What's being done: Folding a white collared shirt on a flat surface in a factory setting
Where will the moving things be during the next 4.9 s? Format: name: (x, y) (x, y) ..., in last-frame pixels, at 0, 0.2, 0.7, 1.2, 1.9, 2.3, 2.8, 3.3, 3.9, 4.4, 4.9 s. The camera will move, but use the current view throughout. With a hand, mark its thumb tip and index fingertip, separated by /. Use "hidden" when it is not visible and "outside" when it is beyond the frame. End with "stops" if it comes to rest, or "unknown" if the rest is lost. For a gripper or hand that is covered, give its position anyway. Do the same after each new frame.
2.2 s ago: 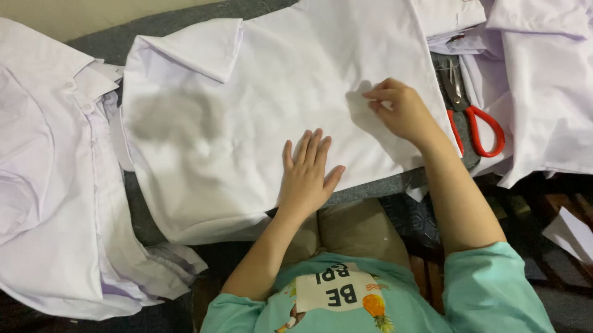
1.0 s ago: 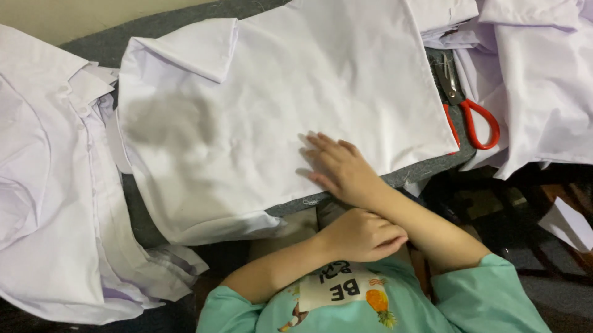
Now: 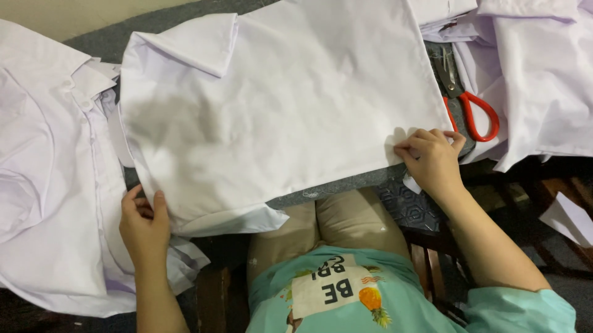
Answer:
white short-sleeved collared shirt: (278, 104) (278, 104) (282, 102) (281, 98) (276, 103) (280, 106) (278, 108) (258, 116) (253, 118) (266, 122) (272, 120)
left hand: (160, 194)/(141, 187) (161, 191)/(144, 187) (140, 194)/(152, 206) (165, 198)/(171, 213) (137, 204)/(134, 198) (109, 147)/(102, 149) (108, 154)/(97, 149) (131, 206)/(133, 205) (102, 167)/(105, 173) (149, 75)/(153, 31) (135, 42)/(120, 53)
right hand: (398, 149)/(400, 151) (424, 130)/(423, 128) (476, 77)/(482, 81) (446, 124)/(456, 139) (448, 136)/(460, 140) (452, 127)/(453, 131) (440, 133)/(448, 117) (420, 147)/(424, 124) (422, 96)/(429, 77) outside outside

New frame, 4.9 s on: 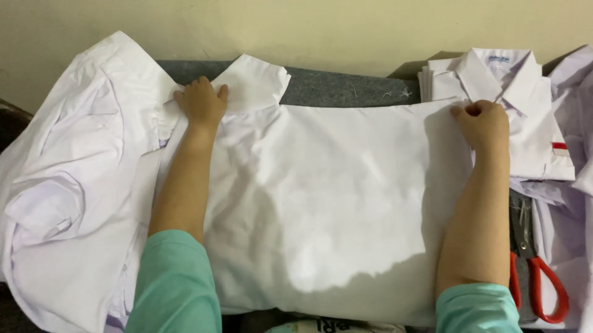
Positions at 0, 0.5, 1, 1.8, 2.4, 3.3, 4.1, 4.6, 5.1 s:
left hand: (224, 86)/(207, 89) (260, 91)/(248, 80) (294, 118)/(267, 97) (263, 101)/(243, 85) (263, 96)/(242, 79) (209, 89)/(201, 85) (215, 171)/(198, 142) (152, 279)/(132, 267) (147, 303)/(141, 307)
right hand: (456, 110)/(464, 120) (455, 98)/(475, 93) (338, 151)/(336, 146) (285, 74)/(287, 67) (300, 92)/(302, 75) (456, 118)/(470, 115) (437, 200)/(454, 174) (456, 308)/(469, 278) outside/(452, 303)

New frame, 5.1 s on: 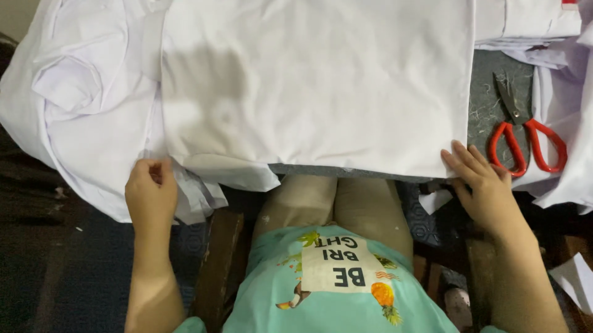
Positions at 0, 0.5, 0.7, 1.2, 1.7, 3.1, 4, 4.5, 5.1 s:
white short-sleeved collared shirt: (315, 74) (313, 76) (315, 74) (316, 74) (317, 72) (318, 73) (321, 47) (322, 48) (327, 53)
left hand: (167, 161)/(162, 166) (184, 159)/(188, 157) (184, 161)/(189, 159) (187, 145)/(185, 130) (186, 138)/(185, 137) (199, 221)/(198, 234) (169, 97)/(161, 95) (182, 95)/(174, 96) (193, 108)/(177, 102)
right hand: (455, 183)/(443, 154) (462, 176)/(449, 160) (466, 171)/(454, 161) (471, 174)/(456, 161) (471, 173)/(457, 160) (471, 169)/(460, 159) (463, 104)/(466, 105) (476, 101)/(482, 109) (474, 106)/(478, 109)

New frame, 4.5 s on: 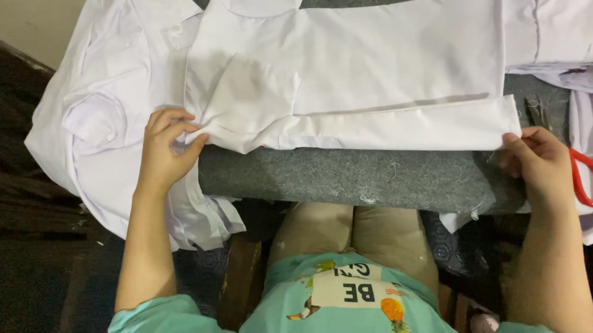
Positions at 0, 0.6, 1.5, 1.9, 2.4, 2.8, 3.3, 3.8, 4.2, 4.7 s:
white short-sleeved collared shirt: (343, 79) (348, 83) (352, 96) (353, 95) (355, 86) (350, 86) (351, 86) (353, 90) (355, 92) (347, 93)
left hand: (206, 134)/(198, 135) (216, 144)/(200, 138) (201, 163)/(206, 140) (235, 118)/(206, 103) (217, 78)/(216, 71) (224, 97)/(209, 76) (202, 147)/(194, 150) (194, 139)/(192, 145) (198, 147)/(196, 150) (311, 186)/(313, 154)
right hand: (508, 133)/(514, 141) (505, 136)/(509, 140) (499, 153)/(508, 166) (494, 132)/(502, 136) (527, 113)/(533, 114) (503, 124)/(510, 120) (508, 142)/(510, 149) (516, 145)/(516, 148) (518, 149)/(519, 150) (344, 191)/(338, 160)

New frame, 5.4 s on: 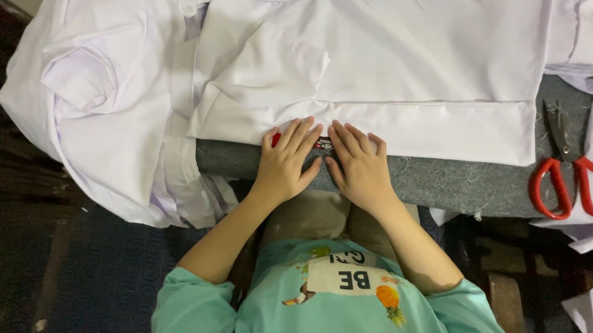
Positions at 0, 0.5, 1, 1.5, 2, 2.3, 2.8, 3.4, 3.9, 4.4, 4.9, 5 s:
left hand: (321, 160)/(321, 127) (320, 163)/(320, 130) (294, 59)/(286, 30) (275, 27)/(271, 27) (205, 114)/(192, 112) (198, 130)/(188, 126) (194, 124)/(191, 136) (197, 122)/(192, 132) (200, 122)/(195, 131) (199, 121)/(195, 129) (201, 126)/(201, 132) (198, 124)/(199, 134)
right hand: (327, 160)/(329, 128) (326, 167)/(321, 137) (433, 153)/(448, 123) (452, 155)/(472, 131) (513, 153)/(529, 140) (526, 149)/(529, 151) (519, 146)/(524, 160) (519, 129)/(553, 99) (505, 120)/(525, 115) (539, 145)/(539, 144) (538, 143)/(542, 143) (543, 145)/(549, 143)

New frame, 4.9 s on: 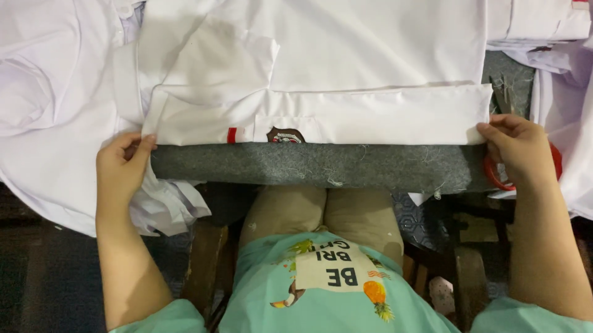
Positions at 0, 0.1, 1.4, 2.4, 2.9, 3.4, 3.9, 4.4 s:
left hand: (151, 136)/(153, 142) (147, 134)/(150, 144) (145, 144)/(147, 154) (139, 125)/(135, 138) (142, 133)/(145, 143) (162, 144)/(154, 142) (150, 131)/(147, 144) (226, 120)/(212, 100)
right hand: (483, 125)/(487, 124) (488, 126)/(493, 124) (473, 135)/(478, 140) (482, 94)/(489, 108) (468, 92)/(491, 84) (226, 52)/(236, 33) (219, 28)/(234, 22) (247, 158)/(234, 115)

